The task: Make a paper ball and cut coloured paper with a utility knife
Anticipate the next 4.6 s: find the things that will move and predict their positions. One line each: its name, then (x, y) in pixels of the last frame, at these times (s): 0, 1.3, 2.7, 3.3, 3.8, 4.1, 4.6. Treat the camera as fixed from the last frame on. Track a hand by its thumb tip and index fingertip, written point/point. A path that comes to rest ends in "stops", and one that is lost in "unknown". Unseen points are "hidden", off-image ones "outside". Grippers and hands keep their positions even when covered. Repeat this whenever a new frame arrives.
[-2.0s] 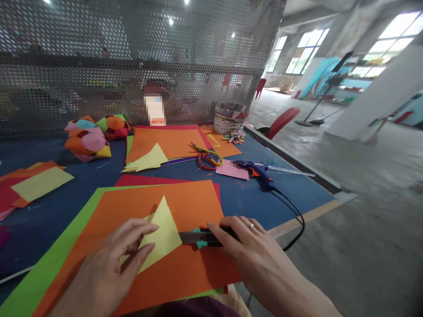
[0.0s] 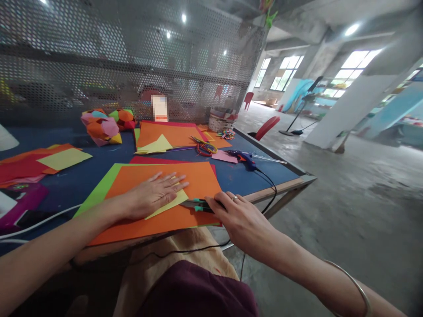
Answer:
green and black utility knife: (207, 205) (200, 209) (189, 213) (186, 214) (185, 215) stops
right hand: (228, 213)/(206, 202) (220, 216)/(201, 208) (207, 220)/(192, 213) (202, 221)/(189, 213) stops

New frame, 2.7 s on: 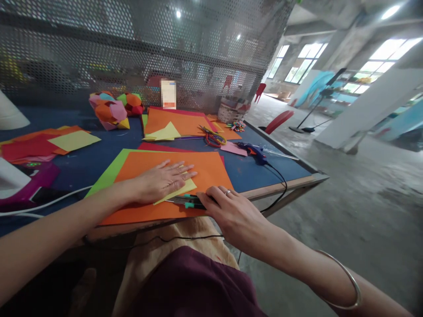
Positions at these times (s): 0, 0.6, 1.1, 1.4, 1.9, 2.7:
green and black utility knife: (198, 203) (195, 203) (194, 204) (193, 205) (192, 206) (238, 160)
right hand: (216, 211)/(200, 203) (210, 211)/(197, 202) (210, 211)/(196, 202) (209, 211)/(196, 203) (209, 210)/(194, 203) (243, 165)/(238, 159)

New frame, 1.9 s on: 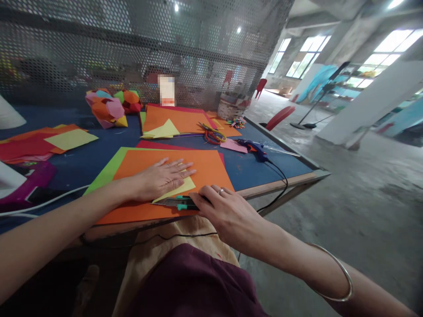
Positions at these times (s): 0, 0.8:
green and black utility knife: (190, 203) (237, 156)
left hand: (184, 181)/(194, 172) (176, 172)/(170, 173)
right hand: (208, 207)/(193, 201) (243, 161)/(237, 156)

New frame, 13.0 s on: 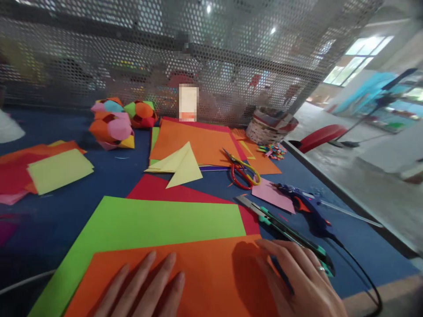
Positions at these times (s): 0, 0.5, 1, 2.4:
large orange paper sheet: (195, 282) (183, 287) (188, 287) (191, 288)
right hand: (263, 260)/(255, 245) (195, 296)/(180, 264) unknown

